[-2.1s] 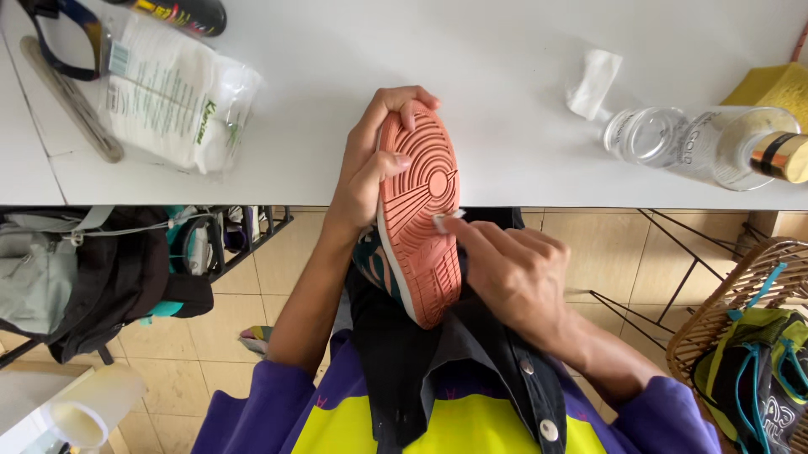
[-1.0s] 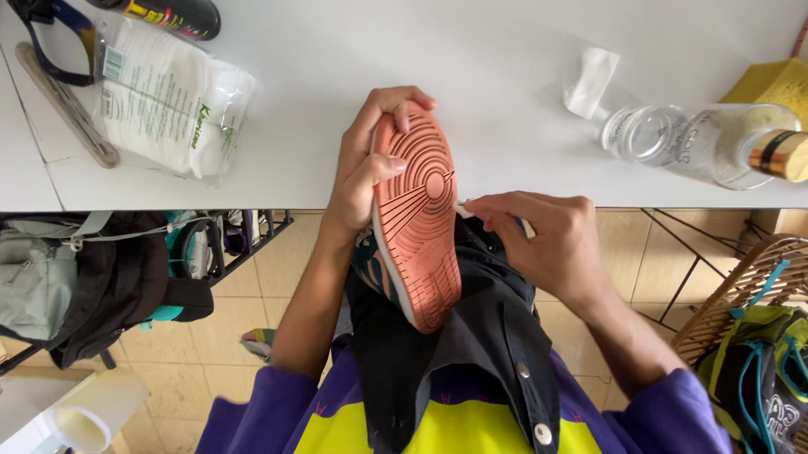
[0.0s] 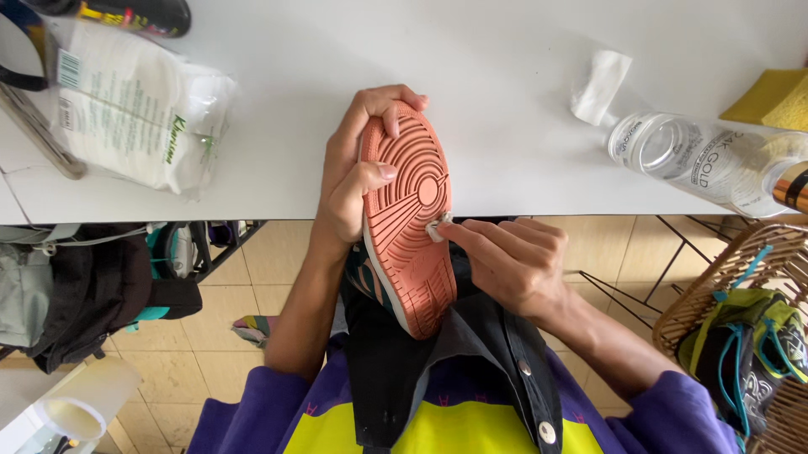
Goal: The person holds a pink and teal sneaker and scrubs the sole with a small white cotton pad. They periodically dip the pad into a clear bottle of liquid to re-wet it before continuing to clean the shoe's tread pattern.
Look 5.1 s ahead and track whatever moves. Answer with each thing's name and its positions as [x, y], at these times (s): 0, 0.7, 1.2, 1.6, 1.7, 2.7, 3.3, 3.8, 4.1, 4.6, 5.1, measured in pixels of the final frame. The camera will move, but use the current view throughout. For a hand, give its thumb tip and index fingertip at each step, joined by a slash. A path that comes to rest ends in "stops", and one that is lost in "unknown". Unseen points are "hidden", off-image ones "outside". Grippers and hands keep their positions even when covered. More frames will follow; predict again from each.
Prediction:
pink and teal sneaker: [407, 221] [406, 223] [413, 229] [420, 229] [420, 234] [410, 263] [411, 259] [418, 257] [424, 276] stops
small crumpled white cotton pad: [437, 228] [457, 208] [453, 224] [465, 205] [493, 185] [455, 257] [432, 257] [433, 241] [463, 265] [458, 273] [447, 266]
left hand: [385, 173]/[394, 138] [395, 166]/[397, 136] [396, 174]/[402, 139] [413, 171]/[413, 140] [409, 178]/[413, 142] [387, 212]/[402, 175] [391, 206]/[405, 170] [403, 203]/[422, 165] [466, 316]/[464, 267] [462, 294]/[444, 268] [447, 286]/[447, 254]
right hand: [486, 228]/[445, 231] [512, 203]/[457, 207] [483, 218]/[463, 221] [505, 200]/[467, 203] [524, 203]/[490, 184] [473, 260]/[470, 259] [451, 262]/[457, 261] [446, 247]/[448, 256] [475, 270]/[476, 278] [463, 280]/[468, 263] [467, 274]/[465, 265]

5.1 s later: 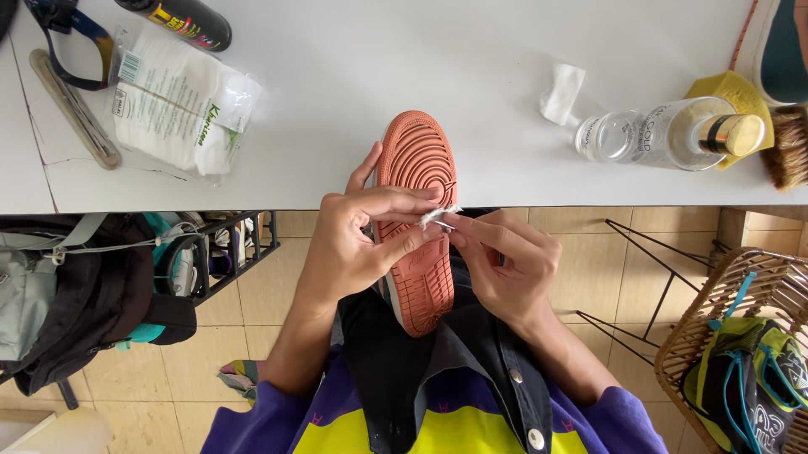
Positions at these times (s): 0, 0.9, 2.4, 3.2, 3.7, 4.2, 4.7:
pink and teal sneaker: [418, 224] [417, 216] [417, 222] [419, 217] [419, 225] [416, 217] [417, 205]
small crumpled white cotton pad: [437, 217] [438, 213] [451, 217] [432, 222] [480, 195] [426, 220] [423, 211]
left hand: [436, 232]/[436, 204] [434, 220]/[423, 212] [417, 156]/[427, 128] [404, 157]/[416, 131] [403, 163]/[413, 138] [399, 160]/[406, 136] [406, 149]/[407, 134]
right hand: [455, 229]/[452, 218] [448, 221]/[447, 217] [492, 238]/[467, 222] [473, 232]/[441, 224] [528, 198]/[479, 202] [452, 222]/[437, 220] [463, 221]/[435, 216]

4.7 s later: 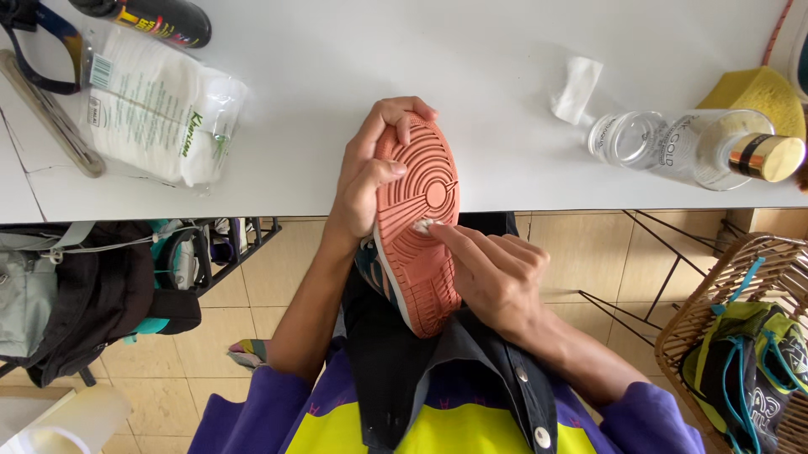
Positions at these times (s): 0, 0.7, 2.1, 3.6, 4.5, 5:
pink and teal sneaker: [417, 224] [423, 231] [419, 241] [422, 266] [424, 265] [422, 257]
small crumpled white cotton pad: [423, 226] [468, 216] [478, 211] [455, 234] [447, 240] [439, 233]
left hand: [404, 166]/[405, 147] [414, 167]/[411, 148] [406, 173]/[405, 152] [414, 189]/[434, 168] [452, 257]/[431, 243] [441, 248]/[439, 231]
right hand: [465, 237]/[436, 232] [515, 228]/[474, 216] [517, 223]/[499, 224] [463, 232]/[452, 224] [454, 241]/[457, 230] [457, 242]/[451, 234]

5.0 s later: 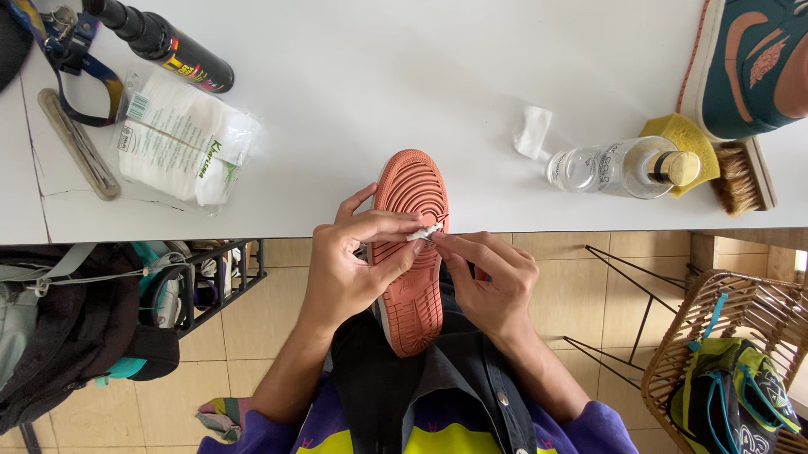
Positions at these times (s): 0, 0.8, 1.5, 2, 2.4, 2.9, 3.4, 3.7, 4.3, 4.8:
pink and teal sneaker: [410, 253] [412, 255] [411, 255] [392, 259] [398, 257] [395, 254] [397, 253] [402, 256] [403, 248] [402, 248]
small crumpled white cotton pad: [424, 233] [437, 234] [443, 233] [419, 251] [403, 253] [405, 248] [402, 241] [439, 239] [416, 248] [411, 244]
left hand: [426, 246]/[425, 230] [434, 247]/[430, 241] [441, 239]/[435, 228] [384, 199]/[389, 172] [385, 194]/[388, 179] [383, 193]/[385, 179] [386, 196]/[390, 182] [397, 203]/[396, 187] stops
right hand: [440, 243]/[435, 235] [456, 240]/[434, 245] [446, 233]/[443, 232] [420, 253]/[415, 245] [428, 257]/[413, 256] [441, 275]/[415, 257] [440, 274]/[412, 250] [480, 268]/[445, 245] [452, 255]/[420, 253] [449, 253]/[415, 247]

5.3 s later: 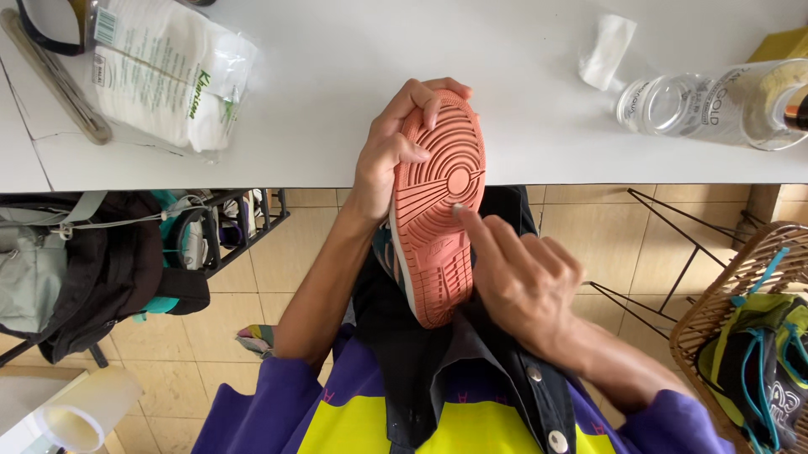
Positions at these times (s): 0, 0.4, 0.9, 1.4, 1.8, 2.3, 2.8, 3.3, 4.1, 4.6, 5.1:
pink and teal sneaker: [434, 211] [436, 216] [439, 207] [439, 212] [440, 215] [442, 202] [448, 207] [447, 193] [449, 183] [455, 198] [458, 184]
small crumpled white cotton pad: [457, 207] [469, 203] [447, 204] [449, 204] [456, 211] [468, 205] [498, 198] [461, 197] [489, 185] [474, 202] [478, 195]
left hand: [423, 153]/[424, 128] [422, 155]/[426, 129] [426, 151]/[429, 125] [425, 153]/[427, 129] [425, 155]/[427, 130] [432, 148]/[435, 126] [434, 154]/[441, 134] [434, 138]/[445, 124] [442, 128]/[442, 119] [447, 132]/[445, 119] [452, 124]/[448, 114]
right hand: [491, 217]/[461, 211] [505, 211]/[476, 202] [491, 219]/[454, 209] [484, 212]/[458, 205] [481, 220]/[471, 214] [514, 214]/[472, 209] [526, 202]/[513, 192] [490, 202]/[473, 199] [546, 196]/[484, 187] [501, 206]/[493, 212] [525, 205]/[500, 213]

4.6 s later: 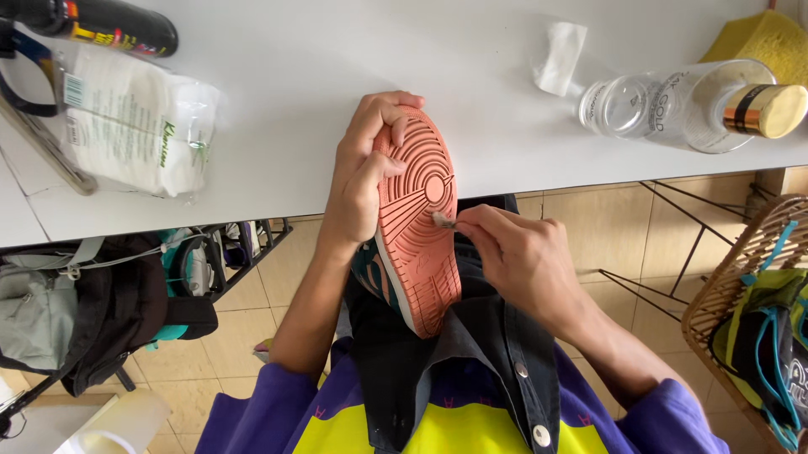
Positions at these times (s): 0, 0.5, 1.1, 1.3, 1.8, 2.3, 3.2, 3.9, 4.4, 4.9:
pink and teal sneaker: [415, 222] [416, 210] [422, 222] [428, 219] [427, 222] [438, 227] [438, 215] [425, 232] [426, 224] [420, 208]
small crumpled white cotton pad: [442, 219] [445, 212] [472, 205] [452, 216] [464, 197] [473, 211] [465, 201] [478, 202] [467, 202] [477, 184]
left hand: [401, 161]/[398, 147] [403, 153]/[401, 142] [410, 159]/[407, 146] [416, 159]/[411, 147] [413, 162]/[414, 149] [417, 166]/[423, 142] [425, 157]/[417, 148] [408, 162]/[403, 147] [404, 161]/[406, 150] [400, 155]/[403, 140]
right hand: [468, 222]/[462, 227] [491, 219]/[468, 228] [494, 204]/[495, 214] [472, 210]/[469, 225] [521, 195]/[482, 199] [493, 215]/[493, 228] [487, 214]/[478, 225] [496, 204]/[487, 220] [489, 208]/[482, 221] [499, 194]/[489, 208]

